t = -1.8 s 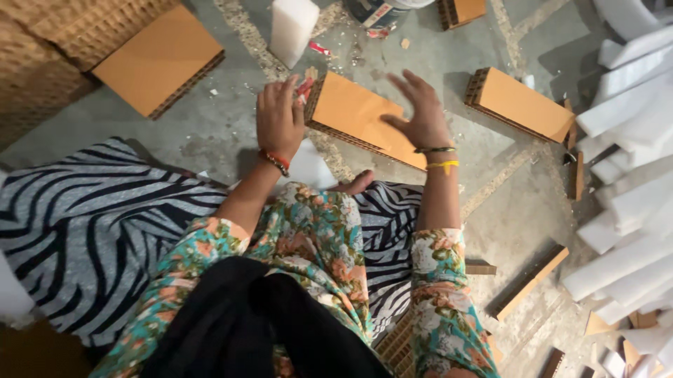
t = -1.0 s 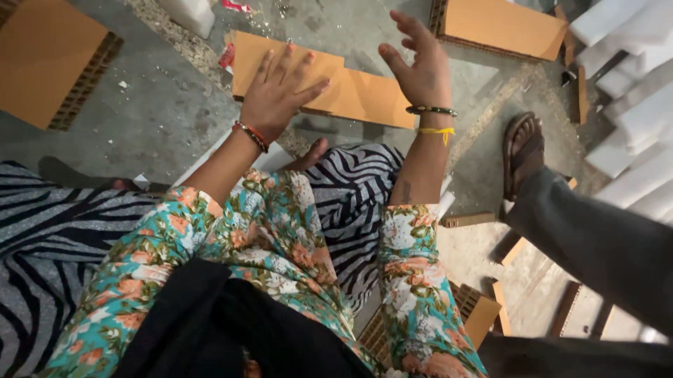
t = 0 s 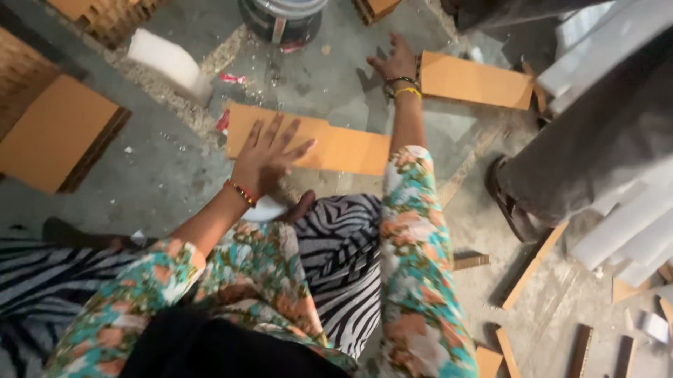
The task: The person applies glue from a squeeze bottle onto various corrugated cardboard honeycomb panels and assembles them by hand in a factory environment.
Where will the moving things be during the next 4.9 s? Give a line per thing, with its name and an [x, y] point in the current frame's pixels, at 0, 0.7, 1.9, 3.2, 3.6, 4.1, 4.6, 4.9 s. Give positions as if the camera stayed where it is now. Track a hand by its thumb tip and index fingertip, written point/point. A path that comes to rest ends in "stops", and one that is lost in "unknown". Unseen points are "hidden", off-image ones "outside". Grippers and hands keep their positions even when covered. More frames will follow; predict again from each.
short honeycomb cardboard panel: [377, 7] outside [385, 137] [367, 146] stops
left hand: [288, 163]/[313, 138] [281, 159]/[310, 140] [374, 164]/[405, 124] [356, 172]/[387, 138] [352, 173]/[384, 136] [350, 176]/[383, 135] [357, 177]/[382, 137] [355, 179]/[380, 140]
right hand: [366, 55]/[393, 27] [366, 12]/outside [409, 194]/[410, 185] [382, 178]/[388, 171] [380, 177]/[387, 168] [381, 175]/[387, 167] [356, 173]/[397, 161] [356, 171]/[391, 157]

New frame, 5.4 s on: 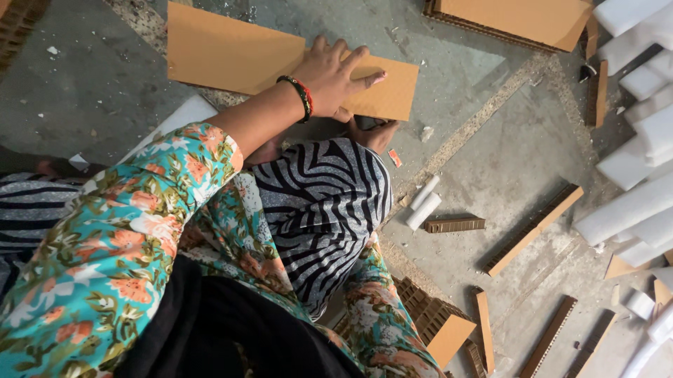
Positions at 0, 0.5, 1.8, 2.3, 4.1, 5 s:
long honeycomb cardboard panel: hidden hidden [318, 113] [362, 66] hidden outside
medium honeycomb cardboard panel: [234, 51] [234, 51] [268, 62] [203, 71] hidden outside
short honeycomb cardboard panel: [365, 86] [364, 85] [382, 99] [466, 38] hidden hidden
left hand: [344, 120]/[383, 79] [341, 121]/[380, 78] [207, 81]/[218, 56] [121, 190]/[18, 108] outside outside
right hand: [358, 109]/[397, 100] [364, 109]/[397, 100] [395, 111]/[410, 100] [474, 88]/[475, 58] [318, 69]/[327, 26] [305, 68]/[311, 24]

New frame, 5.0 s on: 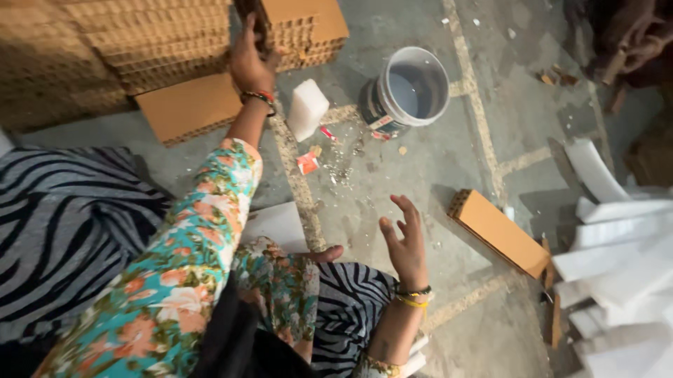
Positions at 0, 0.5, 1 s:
left hand: [281, 53]/[251, 19] [258, 67]/[252, 42] unknown

